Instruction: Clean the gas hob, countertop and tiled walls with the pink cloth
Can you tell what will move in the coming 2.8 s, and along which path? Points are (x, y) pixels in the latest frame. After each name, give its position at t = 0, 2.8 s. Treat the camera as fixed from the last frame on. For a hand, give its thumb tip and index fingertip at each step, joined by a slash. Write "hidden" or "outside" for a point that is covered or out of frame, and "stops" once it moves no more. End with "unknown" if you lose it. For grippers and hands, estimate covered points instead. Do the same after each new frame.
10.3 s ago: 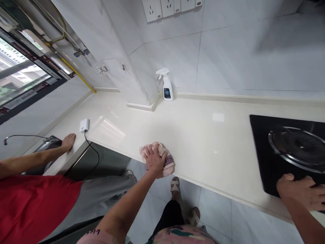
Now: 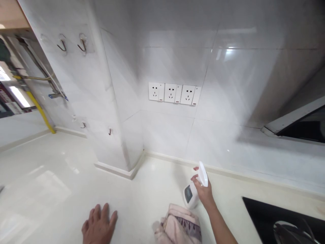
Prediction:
white spray bottle: (193, 190) (203, 195)
right hand: (191, 176)/(194, 171) (208, 168)/(209, 175)

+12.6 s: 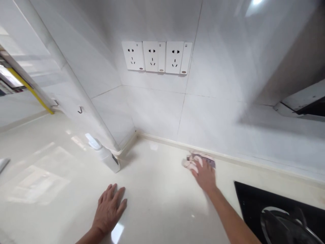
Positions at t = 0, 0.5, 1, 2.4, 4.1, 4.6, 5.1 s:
pink cloth with purple stripe: (199, 163) (190, 178) (172, 200) (187, 182) outside (203, 222) (178, 214)
right hand: (193, 169)/(195, 160) (183, 186)/(184, 176) (187, 188)/(179, 182) (191, 185)/(191, 175) outside (192, 236)/(195, 216) (189, 211)/(186, 199)

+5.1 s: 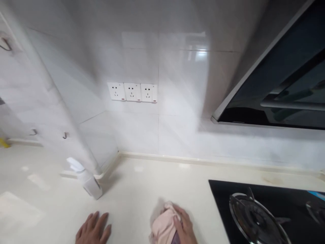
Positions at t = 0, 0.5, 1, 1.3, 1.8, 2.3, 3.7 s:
pink cloth with purple stripe: (166, 225) (191, 204) (190, 216) (165, 215) (175, 179) (126, 173) (135, 205)
left hand: (106, 229)/(105, 216) (108, 227)/(106, 216) (108, 228)/(107, 218) (108, 230)/(107, 220) (108, 235)/(108, 222) (108, 240)/(108, 225) (147, 206)/(145, 192)
right hand: (174, 217)/(172, 209) (211, 190)/(202, 184) (186, 217)/(193, 201) (158, 223)/(160, 204) (164, 177)/(173, 172) (117, 174)/(123, 166) unknown

